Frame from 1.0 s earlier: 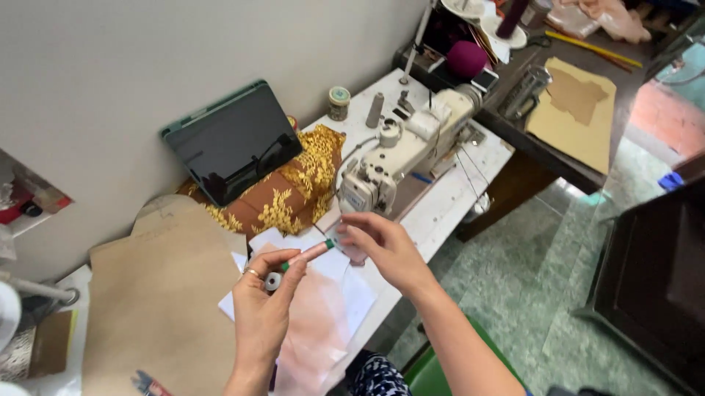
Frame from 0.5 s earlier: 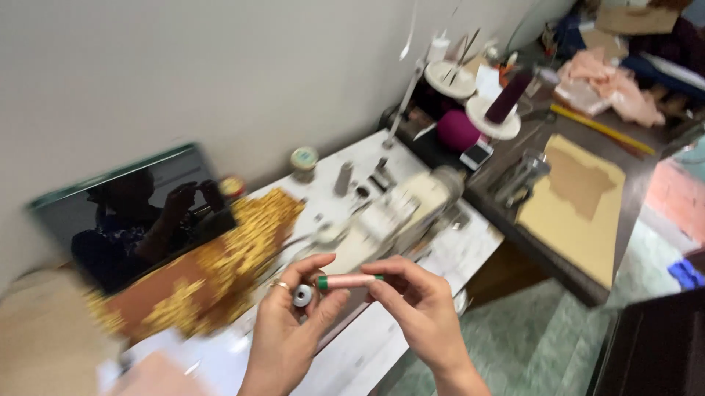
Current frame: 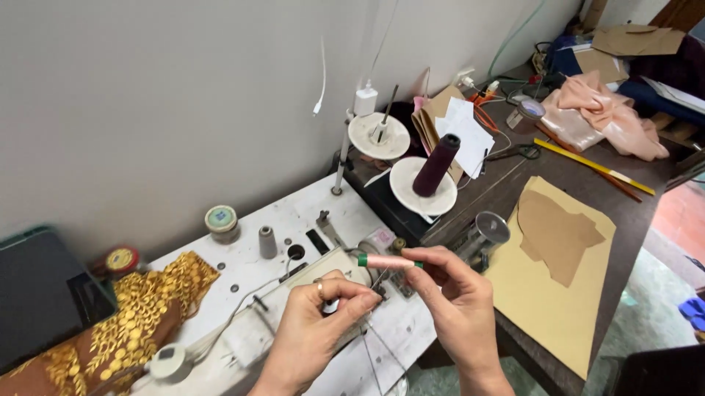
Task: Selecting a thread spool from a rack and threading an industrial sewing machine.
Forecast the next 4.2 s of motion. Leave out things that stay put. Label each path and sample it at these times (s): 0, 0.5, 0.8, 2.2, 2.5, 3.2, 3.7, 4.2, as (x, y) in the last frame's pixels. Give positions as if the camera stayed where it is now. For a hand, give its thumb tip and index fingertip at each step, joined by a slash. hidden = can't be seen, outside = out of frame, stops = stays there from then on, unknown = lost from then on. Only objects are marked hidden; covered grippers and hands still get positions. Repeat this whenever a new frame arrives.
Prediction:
pink thread spool with green ends: (389, 262) (385, 216) (418, 106) (391, 107) stops
left hand: (374, 297)/(377, 300) (359, 243)/(358, 251) (376, 170)/(377, 176) (406, 57)/(402, 73) (444, 6)/(437, 36) outside outside outside
right hand: (409, 270)/(404, 255) (409, 215)/(402, 199) (434, 92)/(433, 91) (433, 61)/(415, 51) (446, 19)/(438, 23) outside outside outside

